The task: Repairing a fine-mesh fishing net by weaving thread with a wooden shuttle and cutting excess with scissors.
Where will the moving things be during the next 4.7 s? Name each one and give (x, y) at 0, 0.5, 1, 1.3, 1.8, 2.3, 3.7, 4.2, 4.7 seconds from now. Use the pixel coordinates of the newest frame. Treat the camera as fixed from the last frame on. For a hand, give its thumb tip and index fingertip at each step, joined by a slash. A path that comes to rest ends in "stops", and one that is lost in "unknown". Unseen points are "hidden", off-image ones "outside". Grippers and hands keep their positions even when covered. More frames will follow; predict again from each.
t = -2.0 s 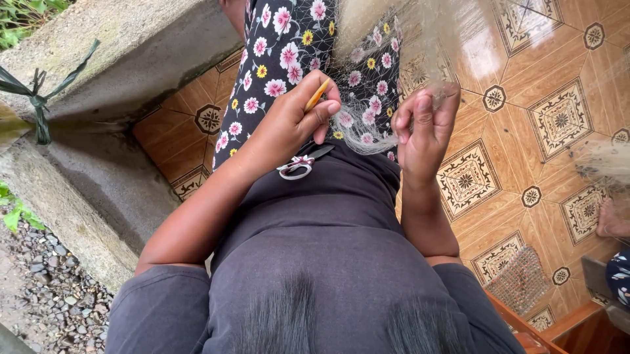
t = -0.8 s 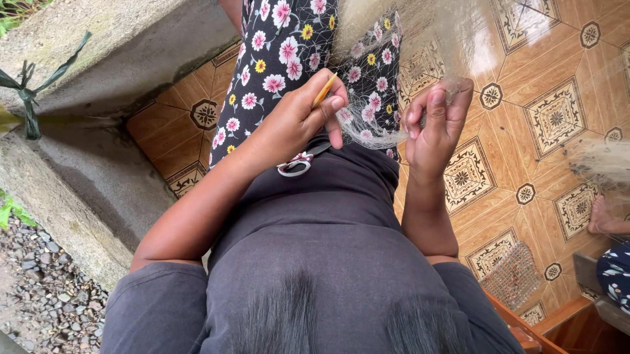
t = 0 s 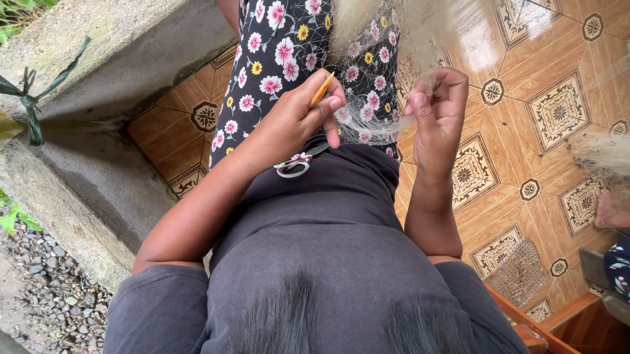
wooden netting shuttle: (321, 90) (311, 105) (284, 171) (285, 181) (310, 259) (308, 152) (308, 164) (293, 126) (310, 139)
left hand: (341, 101)/(345, 104) (331, 111)/(334, 110) (307, 138)/(321, 122) (310, 156)/(317, 134) (349, 248)/(366, 242) (339, 160)/(339, 136) (327, 160)/(330, 159) (328, 132)/(317, 121) (288, 177)/(289, 162)
right hand: (420, 89)/(434, 75) (413, 96)/(428, 82) (412, 105)/(428, 92) (423, 115)/(456, 97) (350, 162)/(327, 134) (368, 129)/(343, 139) (375, 122)/(360, 129) (402, 88)/(385, 91) (381, 125)/(358, 122)

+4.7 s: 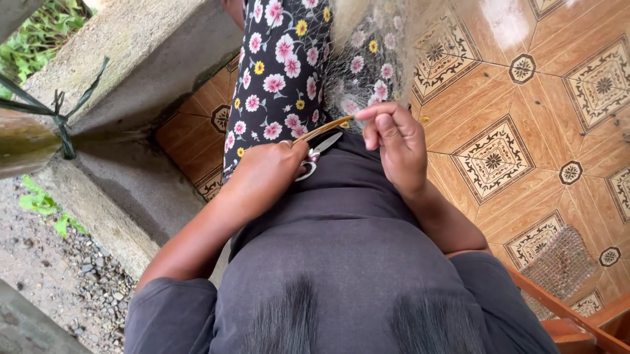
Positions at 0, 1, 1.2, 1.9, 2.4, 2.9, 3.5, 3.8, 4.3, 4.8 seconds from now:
small white-handled scissors: (313, 155) (341, 177) (345, 176) (353, 161) (352, 160) (352, 159) (304, 173) (291, 160) (310, 152) (311, 150)
fine-mesh fishing net: (369, 51) (371, 31) (370, 30) (375, 25) (375, 25) (374, 26) (367, 39) (370, 40) stops
left hand: (296, 172)/(295, 157) (334, 198)/(337, 171) (340, 193)/(341, 166) (342, 178)/(343, 159) (342, 175)/(348, 153) (341, 173)/(345, 156) (288, 197)/(299, 166) (282, 173)/(288, 157) (296, 165)/(308, 143) (344, 106)/(311, 68)
right hand: (383, 114)/(360, 112) (402, 129)/(386, 144) (403, 134)/(386, 147) (400, 138)/(390, 140) (396, 137)/(386, 144) (394, 141)/(383, 151) (416, 110)/(397, 121) (456, 67)/(435, 77) (453, 85)/(431, 96) (451, 95)/(431, 106)

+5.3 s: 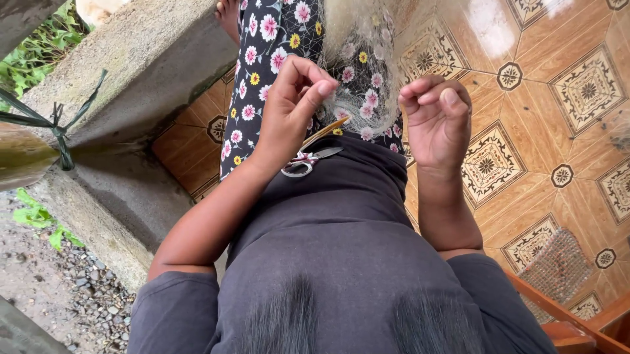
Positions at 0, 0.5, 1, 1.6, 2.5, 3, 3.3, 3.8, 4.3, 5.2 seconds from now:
small white-handled scissors: (307, 159) (307, 159) (307, 159) (307, 159) (307, 159) (307, 159) (307, 159) (307, 159) (297, 173) (319, 170)
fine-mesh fishing net: (362, 57) (362, 60) (356, 43) (338, 47) (338, 45) (343, 47) (342, 48) (346, 63) (357, 47) (358, 18)
left hand: (328, 83)/(321, 83) (296, 79)/(293, 86) (281, 91)/(286, 89) (285, 103)/(288, 102) (302, 117)/(305, 116) (302, 117)/(304, 115) (298, 111)/(299, 109) (302, 161)/(298, 153) (280, 185)/(279, 176) (309, 189)/(304, 167)
right hand: (442, 91)/(425, 100) (428, 91)/(413, 98) (417, 81)/(398, 88) (384, 129)/(382, 127) (323, 116)/(309, 103) (307, 112)/(308, 107) (318, 118)/(320, 114) (351, 122)/(355, 121) (363, 127)/(363, 124) (364, 138)/(365, 135)

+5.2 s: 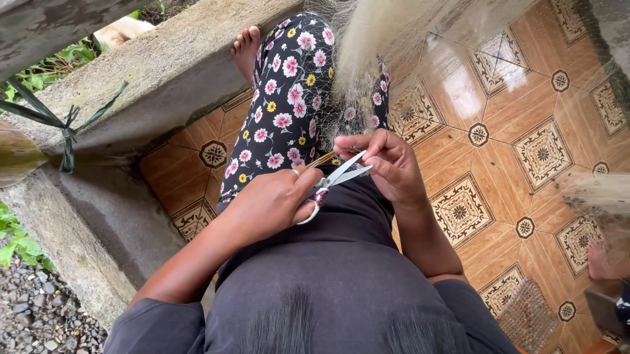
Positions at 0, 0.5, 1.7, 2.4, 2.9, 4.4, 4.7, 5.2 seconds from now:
wooden netting shuttle: (317, 162) (317, 162) (317, 162) (317, 162) (317, 162) (327, 163) (314, 188) (285, 111)
small white-handled scissors: (323, 188) (327, 187) (328, 185) (326, 181) (288, 193) hidden hidden (303, 183)
fine-mesh fishing net: (372, 64) (370, 63) (367, 69) (367, 74) (362, 89) (386, 69) (370, 72) (369, 56)
left hand: (313, 204)/(310, 184) (320, 199)/(318, 181) (319, 197)/(318, 186) (313, 194)/(319, 179) (277, 204)/(281, 195) (302, 175)/(305, 172) (304, 198)/(294, 187) (302, 117)/(307, 103)
right hand: (368, 161)/(368, 159) (367, 167)/(371, 163) (363, 168)/(366, 165) (361, 165)/(363, 162) (382, 128)/(386, 127) (403, 128)/(403, 127) (401, 133)/(401, 140) (356, 108)/(358, 108)

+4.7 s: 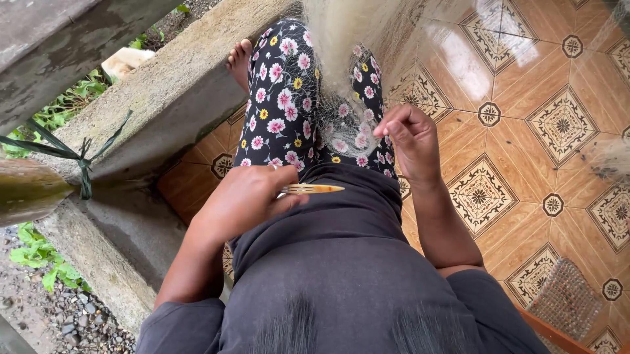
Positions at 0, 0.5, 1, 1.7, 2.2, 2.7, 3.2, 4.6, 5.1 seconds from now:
wooden netting shuttle: (305, 189) (271, 117) (282, 104) (300, 104) (276, 119) (284, 125) (290, 126) (299, 114) (307, 110)
fine-mesh fishing net: (349, 69) (347, 53) (357, 61) (361, 70) (350, 78) (355, 83) (354, 81) (351, 87) (353, 90)
left hand: (298, 199)/(288, 189) (288, 121)/(292, 108) (306, 115)/(301, 109) (313, 111)/(312, 115) (290, 124)/(294, 132) (297, 130)/(300, 135) (306, 133)/(308, 139) (312, 128)/(314, 135) (319, 125)/(319, 133)
right hand: (389, 124)/(390, 131) (341, 105)/(344, 105) (391, 91)/(385, 96) (390, 110)/(386, 114) (358, 130)/(363, 129) (377, 134)/(384, 132) (383, 123)/(402, 95) (362, 131)/(345, 125) (363, 125)/(359, 126)

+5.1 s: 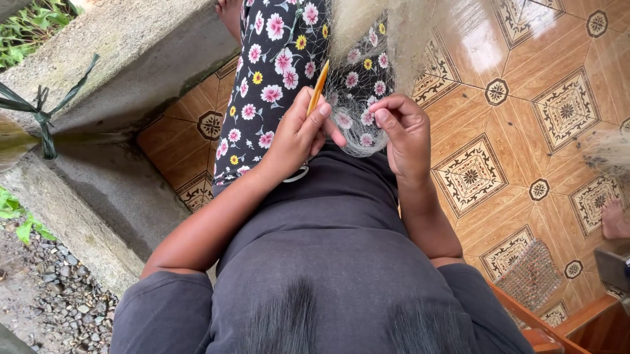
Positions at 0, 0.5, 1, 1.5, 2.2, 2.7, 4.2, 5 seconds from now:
wooden netting shuttle: (317, 90) (309, 82) (303, 86) (312, 89) (303, 102) (333, 99) (308, 82) (311, 102)
left hand: (326, 104)/(326, 113) (320, 95)/(319, 106) (314, 98)/(314, 107) (319, 104)/(319, 111) (323, 114)/(321, 123) (359, 123)/(361, 102) (339, 104)/(334, 86) (339, 139)/(333, 99)
right hand: (378, 108)/(372, 107) (387, 102)/(374, 98) (395, 112)/(379, 111) (395, 117)/(380, 118) (409, 117)/(397, 117) (389, 117)/(379, 119) (350, 129)/(340, 112) (354, 125)/(341, 129)

